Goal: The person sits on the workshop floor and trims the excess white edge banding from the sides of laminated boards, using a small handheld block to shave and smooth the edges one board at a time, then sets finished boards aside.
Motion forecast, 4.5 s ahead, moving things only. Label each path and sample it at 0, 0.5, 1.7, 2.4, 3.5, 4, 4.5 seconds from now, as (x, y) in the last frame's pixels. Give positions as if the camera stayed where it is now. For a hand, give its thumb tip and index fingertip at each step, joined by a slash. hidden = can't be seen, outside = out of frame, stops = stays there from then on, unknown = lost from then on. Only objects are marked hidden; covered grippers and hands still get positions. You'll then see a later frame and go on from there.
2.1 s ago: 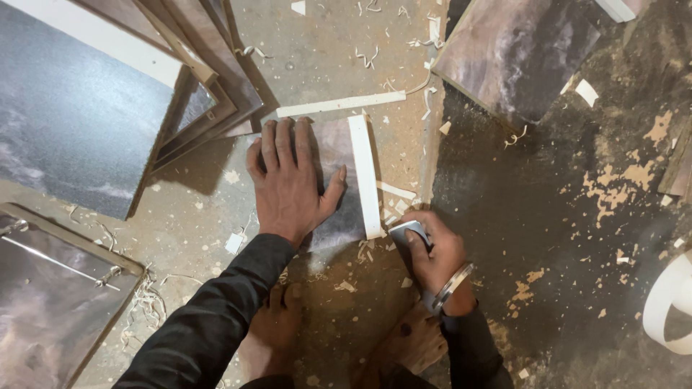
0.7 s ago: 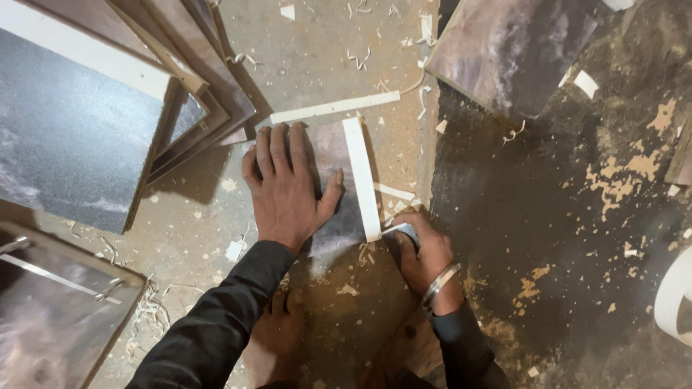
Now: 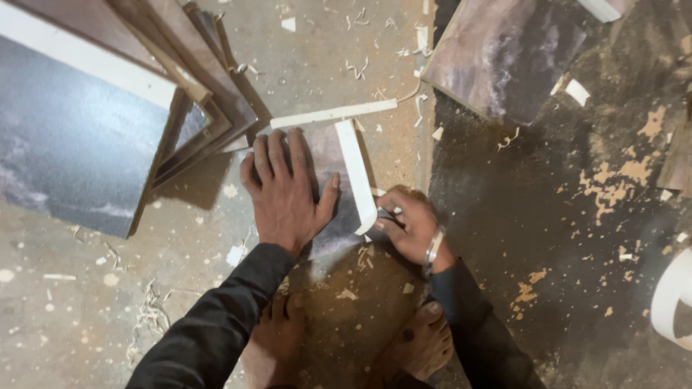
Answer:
flat metal scraper blade: (387, 219) (385, 213) (388, 219) (419, 219) (399, 171) (414, 153) (413, 152)
left hand: (335, 174)/(291, 129) (334, 178)/(291, 130) (353, 192)/(296, 129) (339, 188)/(286, 127) (332, 185)/(284, 128) (334, 185)/(288, 129) (338, 186)/(293, 129)
right hand: (376, 222)/(380, 209) (377, 212)/(377, 204) (376, 185)/(374, 175) (432, 193)/(425, 190) (412, 175)/(418, 164) (432, 170)/(423, 153) (435, 172)/(477, 109)

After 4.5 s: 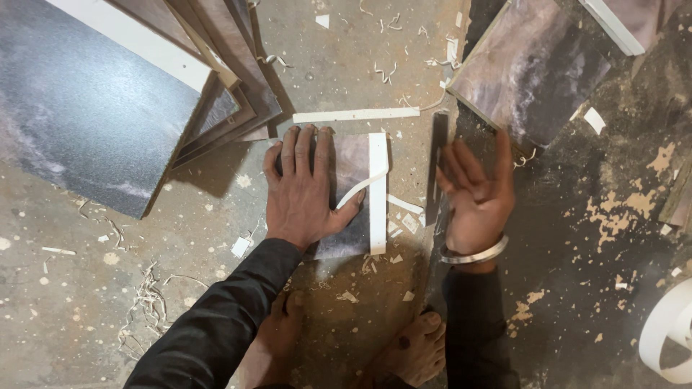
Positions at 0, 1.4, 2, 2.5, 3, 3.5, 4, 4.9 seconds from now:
flat metal scraper blade: (437, 168) (435, 192) (496, 217) (411, 213) (455, 218) (406, 229) (411, 246) (393, 211)
marbled laminated board with white edge: (328, 196) (329, 202) (326, 198) (327, 196) (322, 198) (334, 205) (342, 208) (338, 199)
white edge banding offcut: (360, 188) (360, 188) (360, 188) (354, 191) (328, 159) (327, 187) (333, 190) (333, 193)
left hand: (358, 193)/(320, 131) (359, 197)/(319, 135) (356, 194)/(317, 133) (355, 191)/(319, 127) (329, 178)/(316, 130) (324, 177)/(324, 136) (330, 182)/(330, 139) (331, 182)/(329, 138)
right hand: (458, 190)/(507, 132) (451, 220)/(466, 218) (435, 185)/(434, 182) (408, 210)/(405, 184) (430, 217)/(432, 219) (405, 268)/(415, 206) (413, 259)/(410, 248) (387, 200)/(397, 159)

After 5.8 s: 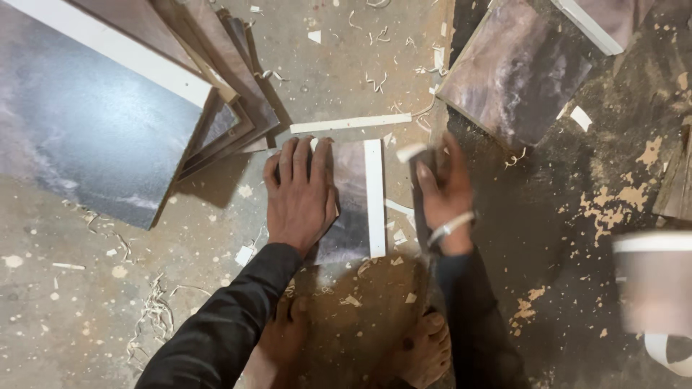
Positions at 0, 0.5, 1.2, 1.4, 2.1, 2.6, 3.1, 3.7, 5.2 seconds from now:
flat metal scraper blade: (423, 194) (428, 318) (462, 333) (476, 336) (423, 331) (473, 388) outside (386, 353) (507, 338)
marbled laminated board with white edge: (329, 202) (339, 286) (374, 316) (374, 316) (346, 282) (318, 331) outside (71, 157) (90, 117)
marbled laminated board with white edge: (657, 283) (657, 283) (657, 283) (657, 283) (657, 283) (657, 283) (657, 283) hidden (533, 387)
white edge banding offcut: (330, 184) (343, 220) (401, 231) (392, 212) (362, 147) stops
left hand: (328, 183)/(323, 140) (348, 263)/(352, 247) (449, 312)/(453, 278) (450, 284)/(472, 252) (321, 310)/(282, 280) outside/(247, 338) unknown
right hand: (419, 163)/(447, 127) (428, 316)/(445, 273) (462, 327)/(482, 300) (471, 326)/(491, 300) (397, 325)/(406, 286) outside/(445, 327) outside/(393, 345) (361, 377)/(358, 316) (480, 342)/(496, 305)

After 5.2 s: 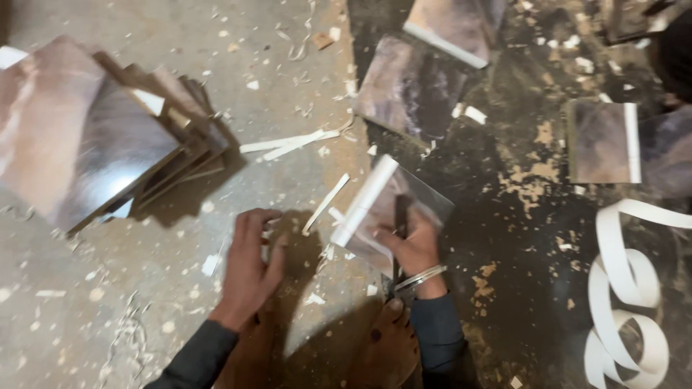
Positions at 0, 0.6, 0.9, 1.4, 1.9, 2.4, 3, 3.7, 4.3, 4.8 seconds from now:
flat metal scraper blade: (401, 225) (373, 191) (347, 224) (320, 206) (353, 255) (327, 246) (340, 232) (333, 231) (321, 222) (317, 225)
marbled laminated board with white edge: (391, 216) (340, 230) (299, 222) (277, 204) (247, 203) (244, 185) (241, 180) (242, 178) stops
left hand: (280, 239)/(273, 216) (320, 234)/(282, 209) (290, 190)/(246, 158) (270, 217)/(222, 200) (257, 175)/(240, 152) (256, 155)/(245, 141) (254, 152)/(241, 135) stops
right hand: (377, 227)/(391, 205) (362, 218)/(387, 176) (343, 260)/(351, 220) (309, 233)/(325, 199) (331, 245)/(340, 243) (323, 233)/(328, 218) (340, 222)/(338, 208) (334, 221)/(330, 208) (316, 215)/(311, 202) (315, 220)/(314, 199)

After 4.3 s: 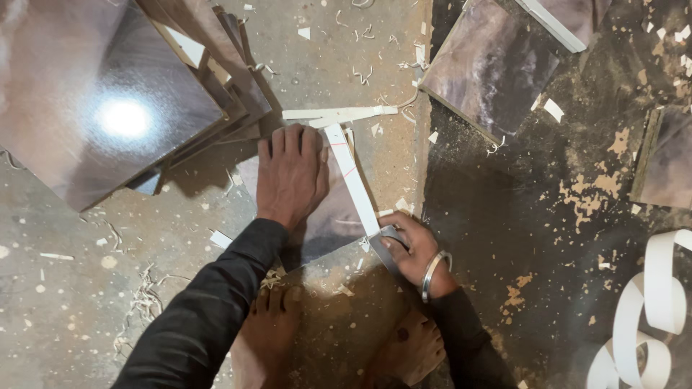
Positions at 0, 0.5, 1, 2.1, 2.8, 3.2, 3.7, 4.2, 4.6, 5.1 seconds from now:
flat metal scraper blade: (387, 249) (382, 250) (394, 245) (383, 205) (346, 133) (343, 118) (365, 195) (343, 155) (353, 186) hidden
marbled laminated board with white edge: (310, 197) (312, 196) (313, 197) (310, 188) (305, 182) (308, 189) (305, 186) (306, 190) (307, 192) (304, 175)
white edge banding offcut: hidden hidden hidden (350, 195) (307, 153) (308, 155) stops
left hand: (323, 156)/(312, 135) (326, 158)/(313, 134) (329, 157)/(316, 137) (315, 145)/(311, 120) (305, 135)/(300, 109) (307, 145)/(305, 114) (324, 141)/(305, 115) (318, 148)/(303, 116) (323, 139)/(301, 118) (311, 150)/(292, 130)
right hand: (381, 239)/(378, 223) (380, 244)/(381, 219) (386, 228)/(385, 215) (366, 184)/(363, 167) (333, 121)/(326, 99) (318, 100)/(310, 74) (340, 174)/(344, 133) (319, 147)/(339, 105) (328, 190)/(346, 130) (335, 175)/(349, 139)

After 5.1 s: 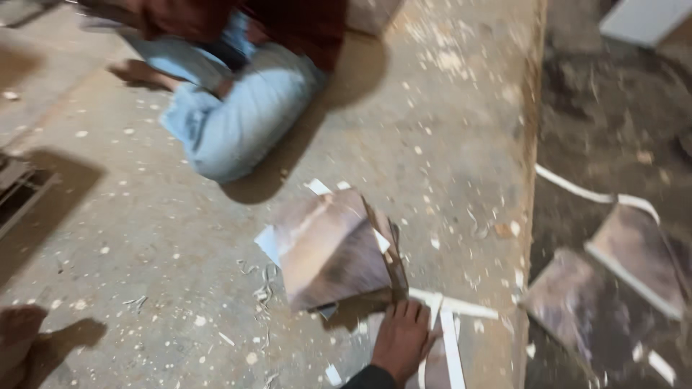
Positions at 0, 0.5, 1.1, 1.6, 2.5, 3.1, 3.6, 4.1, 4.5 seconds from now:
flat metal scraper blade: hidden hidden outside (413, 335) outside outside outside outside outside
marbled laminated board with white edge: (416, 351) (421, 353) (407, 340) (314, 269) (314, 269) (314, 269) hidden hidden hidden
white edge banding offcut: (430, 335) (430, 335) (401, 341) (263, 194) outside outside outside outside outside
left hand: (435, 333)/(424, 314) (450, 345)/(426, 319) (411, 294)/(397, 288) (256, 200)/(286, 195) outside outside outside outside outside
right hand: (444, 359)/(458, 334) (459, 366)/(468, 350) (487, 360)/(479, 348) (411, 309)/(404, 299) outside outside outside outside outside

